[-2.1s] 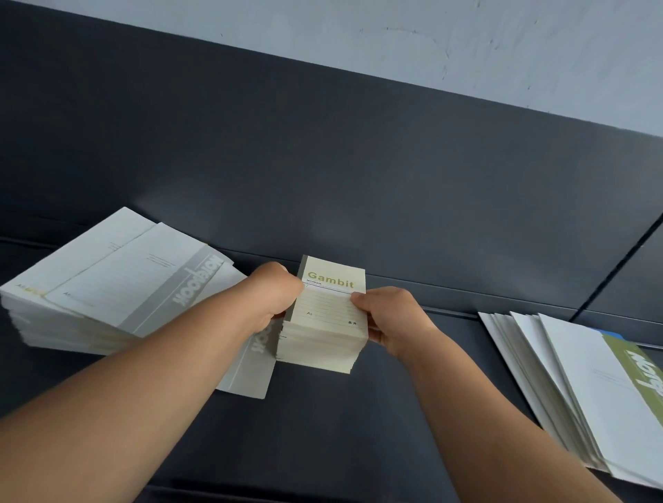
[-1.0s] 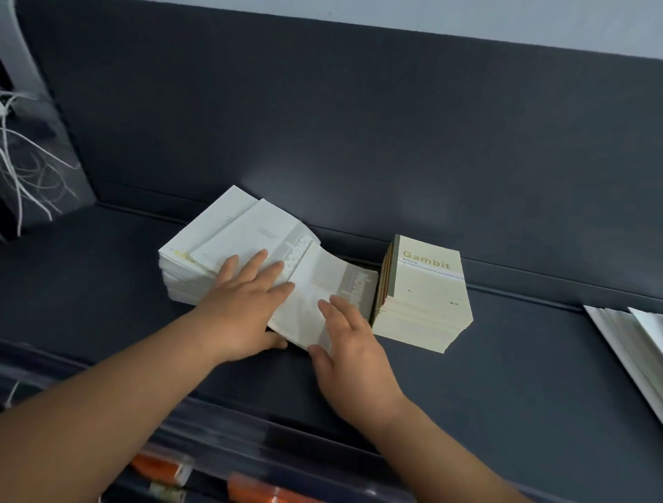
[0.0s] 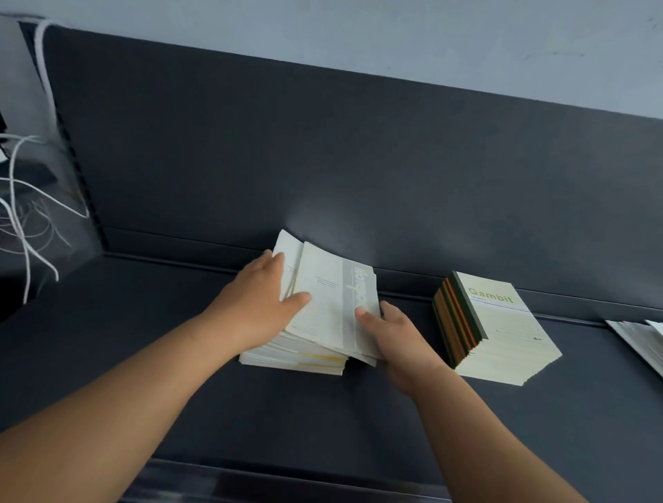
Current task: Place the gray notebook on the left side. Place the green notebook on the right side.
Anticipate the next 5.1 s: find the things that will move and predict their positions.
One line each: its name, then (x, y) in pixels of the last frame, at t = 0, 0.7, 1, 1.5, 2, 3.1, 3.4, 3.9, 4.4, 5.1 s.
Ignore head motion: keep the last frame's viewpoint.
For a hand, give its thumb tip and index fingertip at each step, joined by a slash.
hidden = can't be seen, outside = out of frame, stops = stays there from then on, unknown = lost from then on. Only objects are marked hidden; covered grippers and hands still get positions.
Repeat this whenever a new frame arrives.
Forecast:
stack of gray and white notebooks: (321, 303) (315, 297) (315, 297) (312, 297) (314, 296) (265, 268) stops
stack of green and white notebooks: (644, 342) (644, 342) (644, 342) (644, 342) (644, 342) (644, 342) (644, 342) (644, 342) outside (660, 405)
left hand: (310, 289)/(283, 247) (306, 332)/(284, 254) (300, 341)/(283, 259) (296, 346)/(281, 259) (297, 348)/(285, 267) (443, 365)/(431, 259) outside/(634, 321) outside outside outside
right hand: (353, 306)/(350, 302) (329, 292)/(324, 291) (328, 293)/(327, 296) (320, 352)/(342, 298) (316, 354)/(344, 297) (440, 359)/(455, 301) outside outside outside outside

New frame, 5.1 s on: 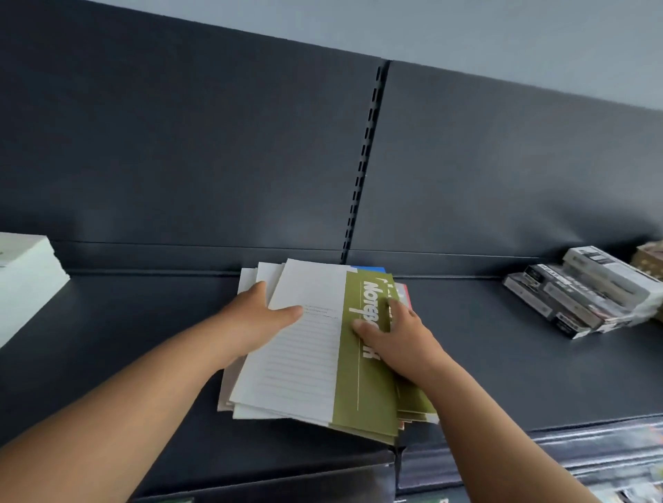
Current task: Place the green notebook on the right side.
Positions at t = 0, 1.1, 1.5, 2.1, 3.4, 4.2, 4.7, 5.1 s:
stack of green and white notebooks: (319, 347) (291, 349) (279, 350) (278, 350) (274, 349) (263, 248) (257, 258) (255, 269)
left hand: (302, 304)/(267, 278) (265, 307)/(238, 290) (236, 307)/(202, 279) (226, 314)/(194, 273) (223, 327)/(220, 310) (184, 263)/(191, 223) (178, 277)/(179, 229) (172, 279)/(178, 231)
right hand: (351, 317)/(387, 296) (314, 312)/(345, 283) (301, 317)/(329, 286) (311, 312)/(332, 293) (307, 318)/(323, 308) (301, 261)/(318, 211) (291, 267)/(303, 230) (292, 272)/(302, 239)

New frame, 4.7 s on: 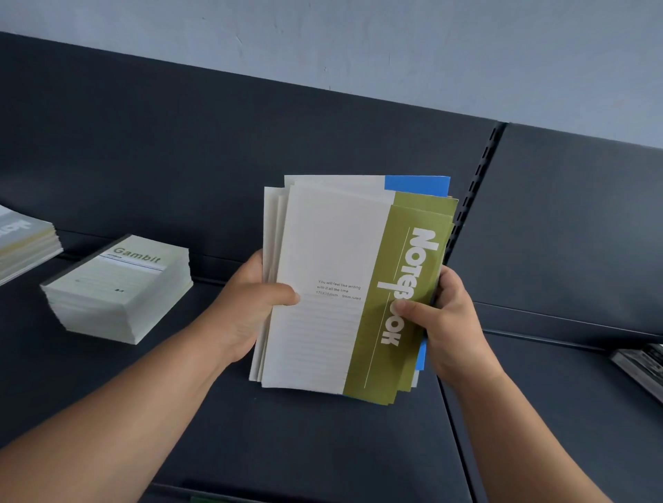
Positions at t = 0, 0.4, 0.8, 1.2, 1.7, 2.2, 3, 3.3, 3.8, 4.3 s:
left hand: (296, 301)/(302, 260) (298, 303)/(302, 262) (307, 294)/(302, 257) (314, 283)/(307, 244) (312, 269)/(306, 217) (317, 266)/(313, 219) (305, 240)/(291, 175) (308, 245)/(296, 185) (295, 224)/(307, 163) (288, 221)/(290, 162)
right hand: (391, 307)/(406, 273) (392, 312)/(404, 282) (392, 308)/(407, 280) (391, 303)/(411, 269) (397, 300)/(411, 254) (374, 295)/(391, 252) (378, 258)/(426, 203) (380, 261)/(426, 209) (403, 250)/(410, 197) (393, 241)/(431, 198)

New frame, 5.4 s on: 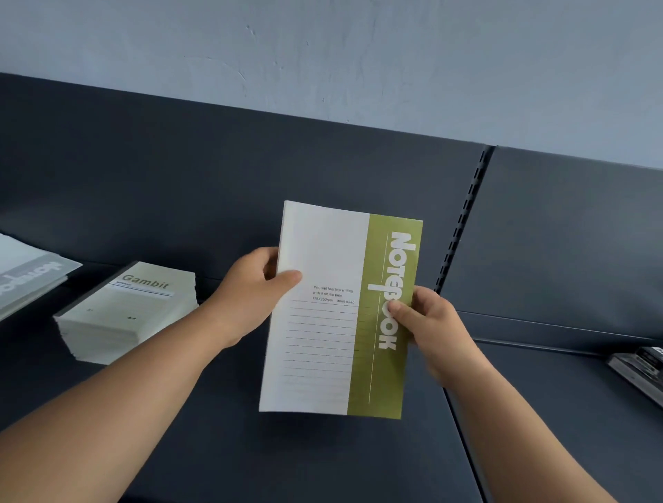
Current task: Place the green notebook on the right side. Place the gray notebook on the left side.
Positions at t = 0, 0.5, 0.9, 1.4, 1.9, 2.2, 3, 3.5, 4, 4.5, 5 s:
stack of gray and white notebooks: (26, 270) (26, 270) (26, 270) (26, 270) (26, 270) (26, 270) (26, 270) (101, 291) (126, 300) stops
stack of green and white notebooks: (342, 309) (317, 368) (314, 378) (317, 376) (326, 372) (328, 346) stops
left hand: (296, 272)/(300, 256) (277, 312)/(270, 328) (275, 319)/(267, 323) (275, 318)/(262, 322) (270, 310)/(257, 288) (231, 310)/(223, 266) outside outside outside outside outside
right hand: (388, 303)/(385, 295) (349, 343)/(351, 351) (349, 346)/(349, 357) (347, 343)/(364, 342) (327, 327)/(349, 313) (275, 320)/(303, 294) (25, 351)/(67, 299) outside/(19, 291) outside outside outside

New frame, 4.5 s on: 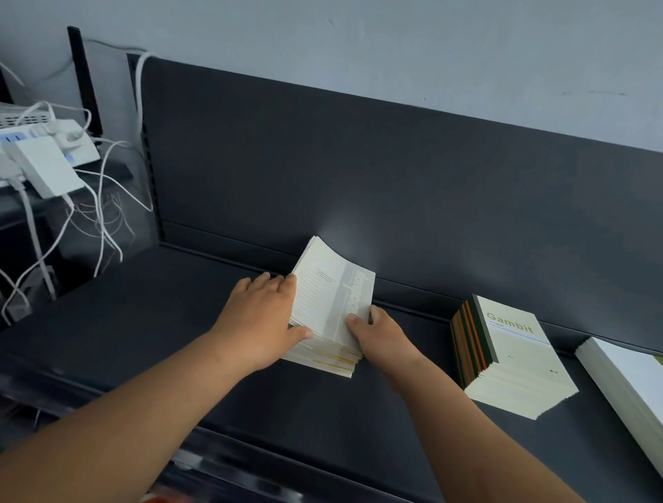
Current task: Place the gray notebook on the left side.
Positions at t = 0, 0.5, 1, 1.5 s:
right hand: (348, 314)/(352, 312) (354, 311)/(358, 314) (361, 312)/(374, 313) (371, 314)/(392, 301)

